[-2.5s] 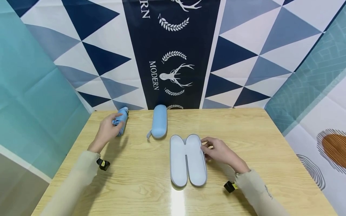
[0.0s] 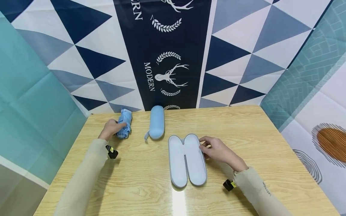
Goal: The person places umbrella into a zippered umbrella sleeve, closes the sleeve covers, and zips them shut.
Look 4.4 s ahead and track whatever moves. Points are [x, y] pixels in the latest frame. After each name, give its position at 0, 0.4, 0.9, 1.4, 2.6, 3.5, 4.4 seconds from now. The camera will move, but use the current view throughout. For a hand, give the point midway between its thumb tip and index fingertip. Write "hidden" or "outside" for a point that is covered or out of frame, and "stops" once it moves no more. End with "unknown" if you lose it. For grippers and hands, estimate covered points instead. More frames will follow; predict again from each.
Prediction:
folded blue umbrella: [125, 124] [125, 127] [124, 130] [124, 130] [133, 128] [148, 136] [161, 147]
left hand: [127, 126] [128, 129] [127, 132] [127, 134] [138, 131] [153, 139] [165, 149]

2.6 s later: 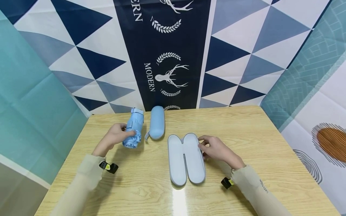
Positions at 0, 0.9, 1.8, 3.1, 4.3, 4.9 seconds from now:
folded blue umbrella: [134, 128] [148, 136] [161, 147] [172, 150] [171, 154] [172, 155]
left hand: [139, 131] [153, 139] [165, 149] [173, 152] [177, 150] [175, 148]

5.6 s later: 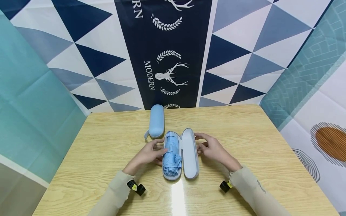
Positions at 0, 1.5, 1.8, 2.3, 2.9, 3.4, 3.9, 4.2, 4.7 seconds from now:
folded blue umbrella: [172, 154] [174, 156] [173, 156] [171, 158] [170, 159] [170, 161] hidden hidden hidden
left hand: [172, 145] [176, 149] [174, 149] [176, 149] [175, 148] [175, 151] [177, 150] [176, 149] [183, 151]
right hand: [202, 139] [193, 143] [193, 143] [190, 144] [188, 145] [187, 145] [186, 147] [185, 146] [181, 146]

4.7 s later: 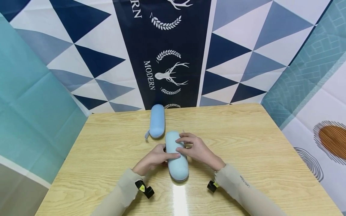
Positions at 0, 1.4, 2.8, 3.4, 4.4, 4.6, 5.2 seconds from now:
pale blue zippered umbrella case: [177, 156] [176, 154] [176, 154] [176, 146] [176, 133] stops
left hand: [184, 151] [182, 148] [181, 147] [180, 138] [180, 127] stops
right hand: [182, 146] [189, 145] [193, 148] [194, 139] [194, 128] stops

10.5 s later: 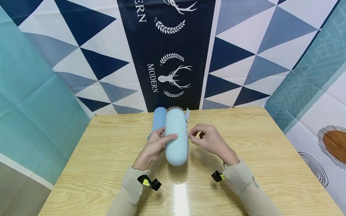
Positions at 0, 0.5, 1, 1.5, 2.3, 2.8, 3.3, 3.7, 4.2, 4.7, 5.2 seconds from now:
right hand: [196, 136] [196, 137] [195, 138] [195, 138] [194, 139] [193, 140] [193, 141] stops

